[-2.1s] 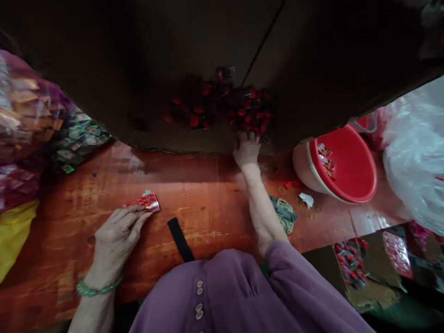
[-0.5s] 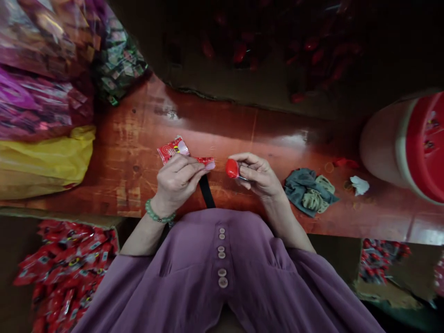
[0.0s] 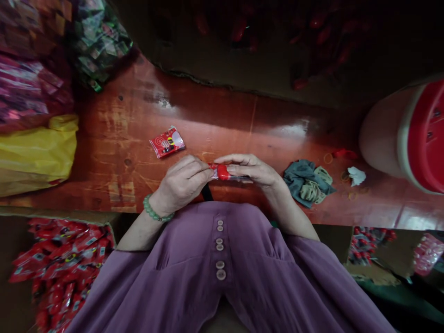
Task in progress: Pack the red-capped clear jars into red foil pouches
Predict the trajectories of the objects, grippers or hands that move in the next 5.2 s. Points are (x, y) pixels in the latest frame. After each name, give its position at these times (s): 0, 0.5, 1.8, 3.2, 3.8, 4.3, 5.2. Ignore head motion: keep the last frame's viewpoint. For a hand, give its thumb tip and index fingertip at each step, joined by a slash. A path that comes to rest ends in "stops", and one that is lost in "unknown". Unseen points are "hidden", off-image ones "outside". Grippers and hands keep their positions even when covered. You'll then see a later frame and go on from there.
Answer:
red-capped clear jar: (229, 173) (229, 174) (212, 160) (212, 147) (212, 158) hidden hidden
red foil pouch: (214, 170) (215, 172) (190, 149) (192, 132) (196, 149) (50, 243) hidden
red foil pouch: hidden hidden hidden hidden hidden (162, 147) (162, 138)
left hand: (212, 177)/(216, 177) (213, 177)/(218, 174) (203, 150)/(203, 153) (201, 138)/(200, 137) (208, 160)/(212, 164) (70, 248)/(65, 264) (166, 151)/(174, 148)
right hand: (226, 171)/(215, 163) (227, 172)/(213, 163) (208, 167)/(204, 145) (209, 155)/(213, 142) (206, 168)/(210, 151) (182, 178)/(181, 167) (190, 90)/(190, 84)

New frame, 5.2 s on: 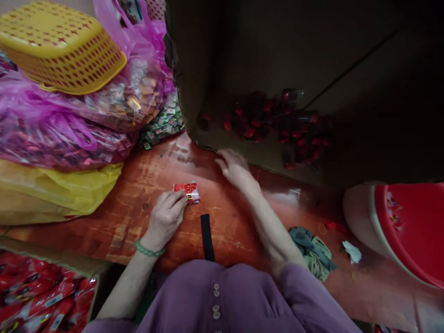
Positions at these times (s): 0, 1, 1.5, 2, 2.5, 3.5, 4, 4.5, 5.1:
red-capped clear jar: hidden (234, 160) (236, 192) (233, 229) (229, 222) (228, 229) (227, 218) (224, 216) (225, 213)
red foil pouch: (186, 191) (187, 191) (191, 193) (213, 216) (214, 219) (219, 225) (211, 209) (208, 208) (214, 201)
left hand: (185, 202)/(191, 200) (189, 195)/(188, 200) (191, 196)/(192, 198) (205, 218)/(211, 219) (209, 221)/(212, 221) (217, 230)/(224, 225) (211, 218)/(215, 213) (215, 212)/(214, 211) (221, 208)/(220, 206)
right hand: (214, 160)/(214, 156) (228, 162)/(230, 155) (236, 192)/(232, 183) (229, 223)/(220, 208) (223, 216)/(216, 212) (222, 219)/(221, 221) (221, 217)/(218, 210) (213, 220)/(215, 207) (220, 212)/(221, 203)

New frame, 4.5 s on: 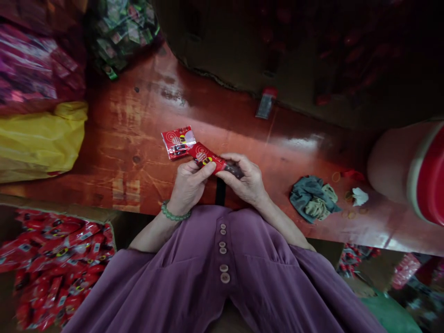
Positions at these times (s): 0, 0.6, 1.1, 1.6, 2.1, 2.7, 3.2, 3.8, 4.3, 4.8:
red-capped clear jar: (229, 167) (230, 164) (230, 163) (230, 163) (234, 165) (223, 179) hidden hidden hidden hidden
red foil pouch: (207, 158) (215, 150) (214, 147) (211, 143) (212, 152) (206, 171) hidden hidden hidden hidden
red-capped clear jar: (266, 103) (266, 103) (266, 103) (266, 103) (266, 103) (266, 103) (266, 103) (266, 103) (266, 103) (252, 120)
left hand: (217, 163)/(216, 162) (225, 157)/(224, 155) (225, 154)/(223, 152) (226, 155)/(221, 150) (229, 162)/(226, 161) (226, 185)/(226, 182) unknown
right hand: (216, 172)/(218, 157) (224, 163)/(225, 152) (228, 169)/(225, 149) (231, 168)/(226, 155) (226, 168)/(226, 158) (215, 190)/(219, 175) (232, 204)/(231, 191) (317, 201)/(315, 207) (288, 128)/(289, 130) unknown

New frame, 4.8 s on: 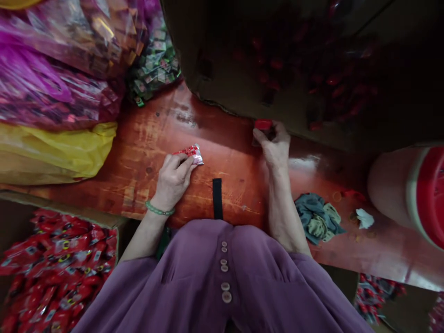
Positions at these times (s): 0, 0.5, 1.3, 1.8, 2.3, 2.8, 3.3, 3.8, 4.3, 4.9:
red-capped clear jar: (252, 140) (236, 159) (231, 169) (229, 170) (220, 198) (219, 192) (222, 193) (213, 190) (211, 187) (216, 185)
red foil pouch: (189, 154) (191, 154) (191, 154) (188, 156) (200, 183) (205, 192) (214, 189) (194, 179) (196, 176) (200, 168)
left hand: (195, 165)/(196, 159) (195, 167)/(196, 163) (191, 164)/(192, 164) (192, 169)/(190, 172) (198, 192)/(202, 194) (203, 199)/(209, 198) (209, 198)/(211, 189) (197, 183)/(205, 191) (205, 181)/(212, 187) (209, 178)/(209, 176)

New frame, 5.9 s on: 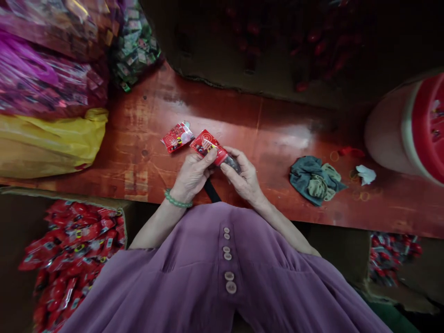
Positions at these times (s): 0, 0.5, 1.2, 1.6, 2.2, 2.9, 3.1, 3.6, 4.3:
red-capped clear jar: (229, 162) (232, 163) (227, 163) (227, 160) (226, 158) (224, 155) (225, 153) (228, 153) (229, 151)
red foil pouch: (209, 148) (215, 145) (208, 149) (209, 145) (215, 145) (217, 141) (220, 137) (216, 134) (215, 138)
left hand: (217, 149)/(218, 154) (225, 154)/(226, 161) (218, 146)/(221, 147) (217, 143)/(221, 146) (216, 145)/(222, 152) (221, 142)/(223, 157) (224, 144)/(224, 157) (215, 136)/(221, 136) (224, 141)/(223, 146)
right hand: (222, 166)/(220, 150) (222, 166)/(226, 150) (222, 167)/(224, 161) (223, 163)/(225, 161) (218, 163)/(221, 152) (221, 156)/(222, 148) (225, 153)/(226, 145) (227, 141)/(220, 145) (222, 154)/(221, 156)

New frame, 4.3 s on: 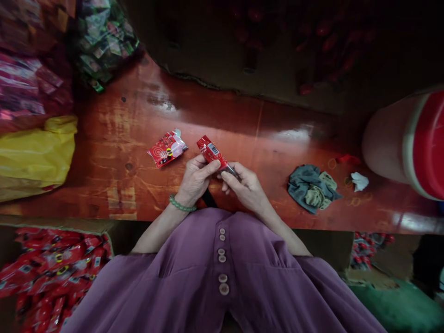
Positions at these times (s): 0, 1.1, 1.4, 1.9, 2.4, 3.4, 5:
red foil pouch: (212, 154) (202, 148) (204, 148) (206, 149) (208, 152) (211, 152) (201, 151)
left hand: (223, 161)/(221, 162) (208, 142)/(208, 149) (212, 144)/(211, 150) (217, 147)/(213, 150) (219, 150)/(215, 151) (225, 155)/(221, 155) (221, 162)/(220, 156)
right hand: (220, 173)/(218, 172) (224, 175)/(218, 160) (222, 176)/(216, 161) (224, 178)/(221, 160) (225, 176)/(220, 161) (229, 164)/(224, 151) (215, 170)/(215, 158)

